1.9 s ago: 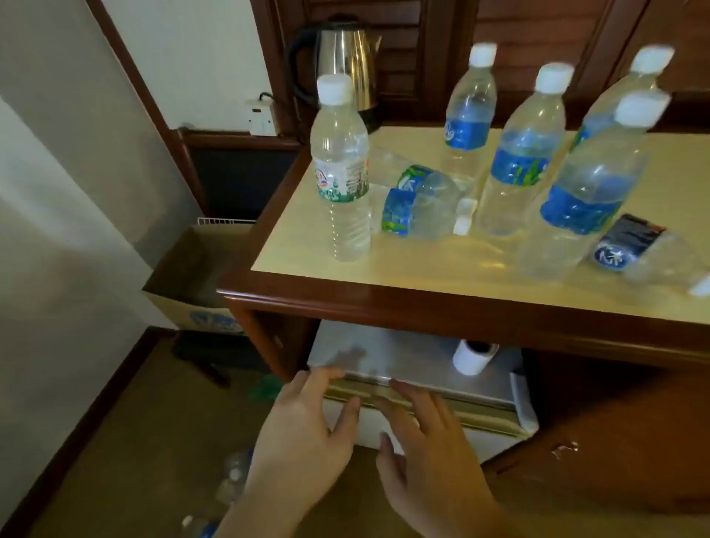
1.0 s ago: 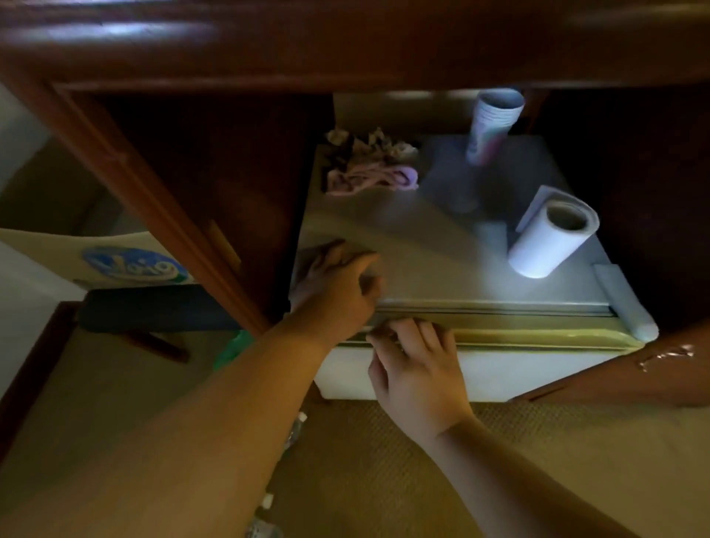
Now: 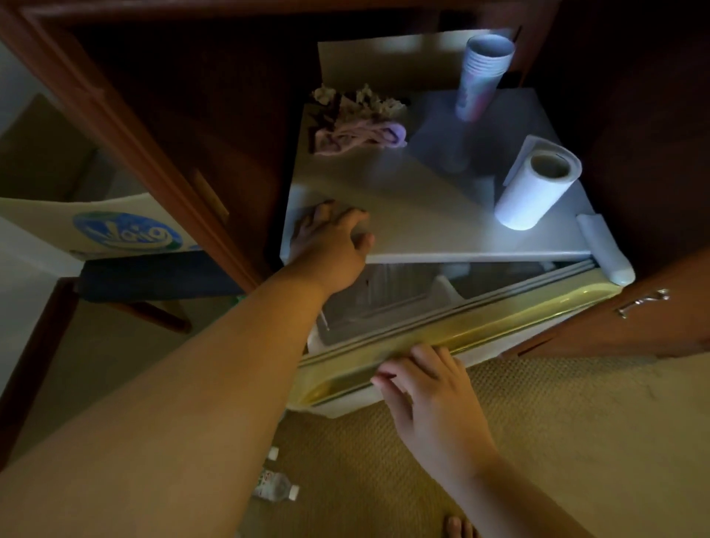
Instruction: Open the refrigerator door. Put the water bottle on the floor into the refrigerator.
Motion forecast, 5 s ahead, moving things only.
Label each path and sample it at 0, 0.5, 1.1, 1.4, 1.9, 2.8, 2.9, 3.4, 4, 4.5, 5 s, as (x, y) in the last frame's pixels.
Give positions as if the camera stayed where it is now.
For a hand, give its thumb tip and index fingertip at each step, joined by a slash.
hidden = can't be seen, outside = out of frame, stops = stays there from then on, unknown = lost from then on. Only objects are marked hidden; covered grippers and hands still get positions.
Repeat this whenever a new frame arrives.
mini refrigerator door: (455, 338) (482, 431) (598, 466) (681, 470) (696, 433) (601, 319) stops
water bottle with white and green label: hidden outside outside outside outside outside outside outside outside outside (210, 440)
water bottle with white and green label: (274, 487) (274, 487) (274, 487) (274, 487) (274, 487) (274, 487) (274, 487) (274, 487) (254, 489) (254, 484) (285, 472)
left hand: (369, 235)/(362, 212) (361, 236)/(356, 214) (362, 238)/(357, 215) (362, 234)/(354, 214) (363, 236)/(355, 214) (272, 456)/(272, 443) (249, 487)/(254, 488) outside outside outside (200, 436)/(189, 433)
right hand: (379, 379)/(385, 376) (490, 434)/(538, 400) (685, 438)/(707, 423) outside outside (333, 429)/(328, 388) (309, 457)/(302, 420) (280, 506)/(273, 485) (276, 499)/(279, 479) (285, 492)/(277, 458) (265, 452)/(269, 436)

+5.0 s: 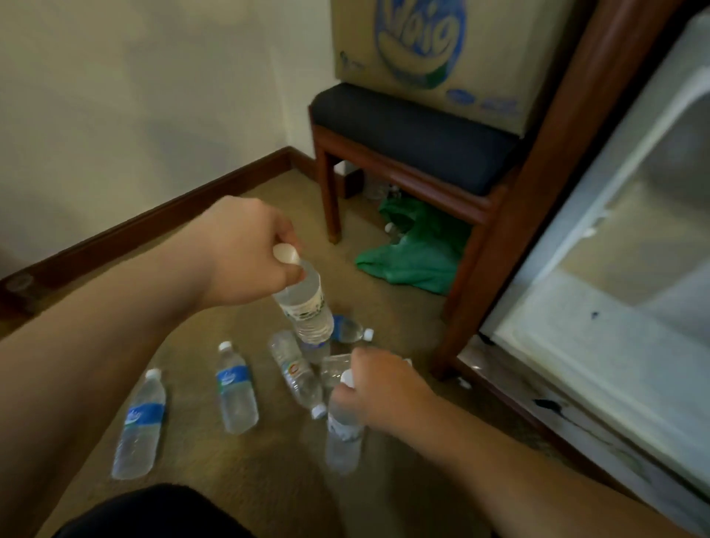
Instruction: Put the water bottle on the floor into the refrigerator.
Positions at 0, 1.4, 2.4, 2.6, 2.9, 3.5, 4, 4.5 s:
water bottle with white and green label: (303, 300) (625, 338) outside outside outside outside outside outside
water bottle with white and green label: (345, 425) outside outside outside outside outside outside outside
left hand: (307, 268)/(299, 256) (677, 312)/(693, 284) outside outside outside outside (651, 331)/(647, 325) (235, 321)/(238, 307)
right hand: (338, 379)/(352, 368) outside outside outside outside outside (631, 341)/(640, 326) (317, 360)/(317, 351)

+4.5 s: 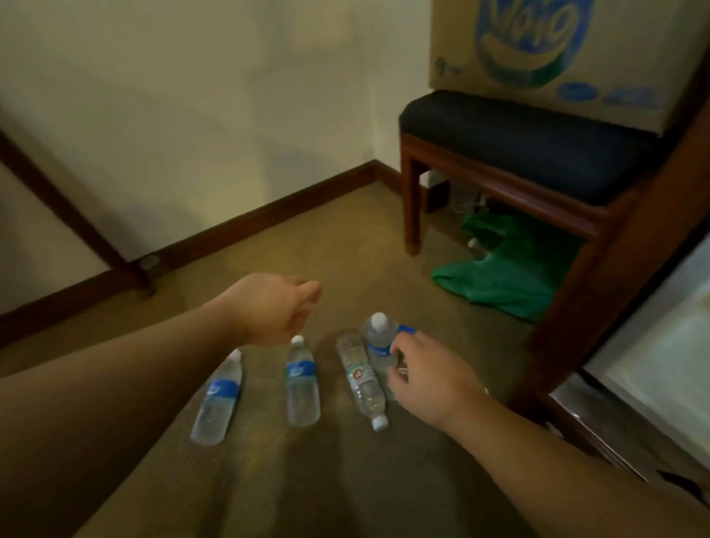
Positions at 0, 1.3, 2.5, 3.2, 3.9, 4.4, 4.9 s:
water bottle with blue label: (219, 397) (283, 445) (682, 376) outside outside outside outside
water bottle with blue label: (302, 382) (335, 460) outside outside outside outside outside
left hand: (312, 311)/(316, 299) (305, 431)/(271, 429) outside outside outside outside outside
right hand: (387, 364)/(388, 356) (308, 435)/(331, 405) outside outside outside outside outside

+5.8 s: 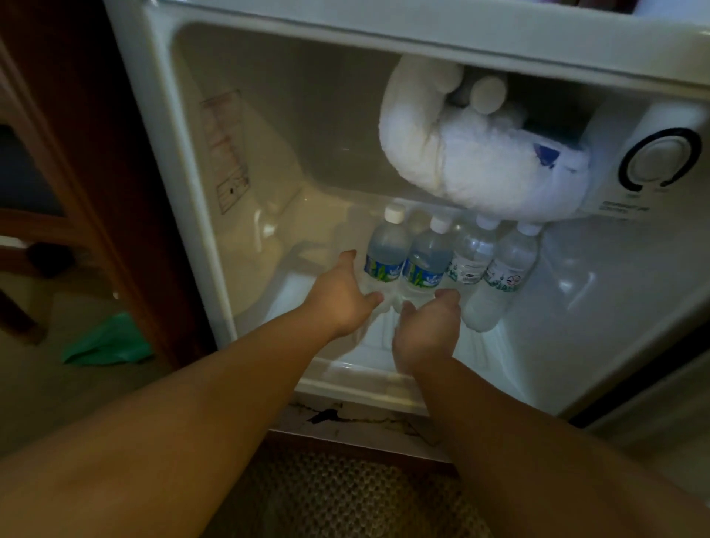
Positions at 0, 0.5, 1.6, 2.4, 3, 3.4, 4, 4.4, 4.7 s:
water bottle with red logo label: hidden outside outside (24, 462) (265, 316) (302, 292) (316, 262) (315, 253) (318, 254)
water bottle with plain blue label: hidden outside outside (241, 347) (333, 252) (342, 252) stops
left hand: (382, 293)/(352, 249) outside outside outside (269, 270)/(263, 248) (300, 237)/(289, 219) (309, 223)/(310, 191) (308, 216)/(314, 181) (305, 217)/(316, 177)
right hand: (409, 302)/(435, 294) (185, 446)/(190, 437) outside (254, 268)/(276, 237) (336, 218)/(350, 218) (344, 206)/(360, 206) (371, 224)/(364, 201) (371, 227)/(362, 202) (370, 231)/(360, 196)

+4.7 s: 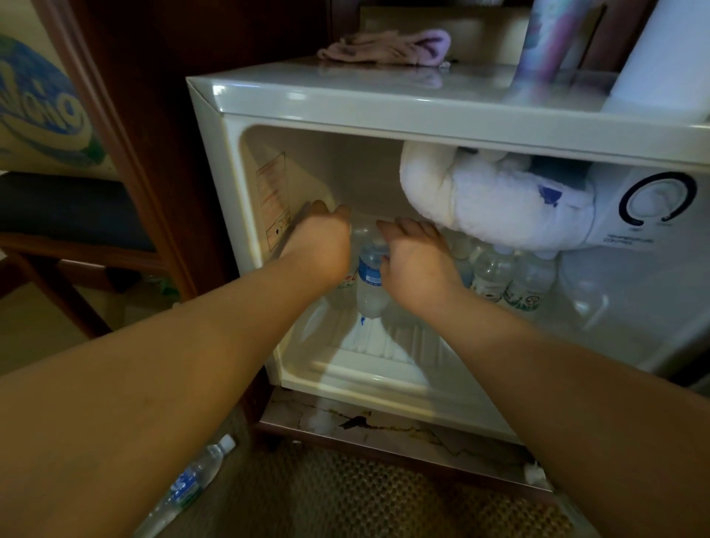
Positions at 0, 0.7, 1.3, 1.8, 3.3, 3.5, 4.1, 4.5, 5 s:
water bottle with red logo label: (348, 275) (356, 346) (356, 346) (349, 334) (342, 269) stops
water bottle with blue label: (102, 463) (102, 463) (102, 463) (102, 463) (102, 463) (102, 463) (102, 463) (95, 473) (143, 497)
ribbed water bottle with blue and green label: (185, 486) (185, 486) (185, 486) (185, 486) (185, 486) (185, 486) (185, 486) (192, 514) (267, 487)
left hand: (336, 247)/(345, 211) (83, 508)/(60, 524) (254, 450)/(250, 444) (324, 395)/(318, 355) (339, 416)/(331, 363) (312, 411)/(318, 387) (100, 504)/(93, 454) (157, 480)/(163, 424) (183, 482)/(182, 471)
right hand: (393, 258)/(384, 227) (204, 468)/(196, 466) (375, 381)/(383, 355) (364, 366)/(379, 340) (332, 238)/(339, 208) (328, 242)/(328, 237) (215, 485)/(173, 432) (237, 519)/(215, 479) (262, 458)/(265, 439)

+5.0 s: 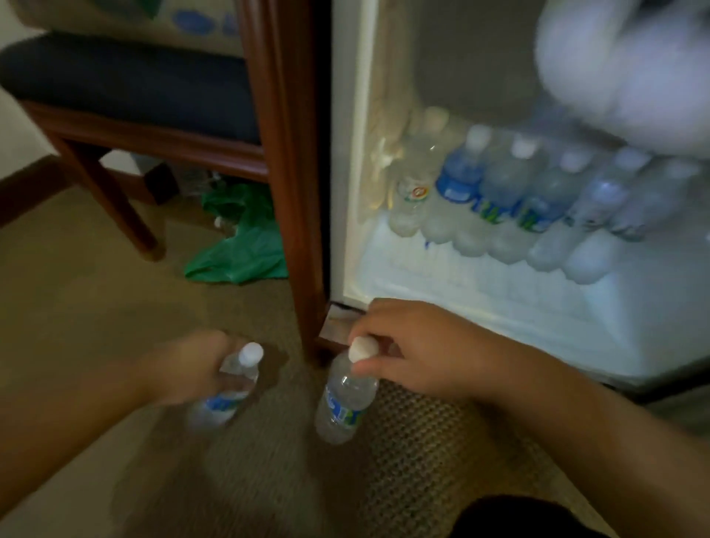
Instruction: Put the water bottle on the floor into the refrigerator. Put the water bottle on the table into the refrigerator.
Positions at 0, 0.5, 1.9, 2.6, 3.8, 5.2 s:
water bottle with blue label: (225, 390) (474, 296) (601, 253) (666, 200) stops
ribbed water bottle with blue and green label: (347, 394) (602, 246) (655, 263) outside stops
left hand: (255, 383)/(250, 373) (501, 265)/(491, 250) (653, 220)/(634, 205) outside unknown
right hand: (351, 364)/(348, 347) (582, 211)/(608, 223) (667, 221)/(702, 208) unknown

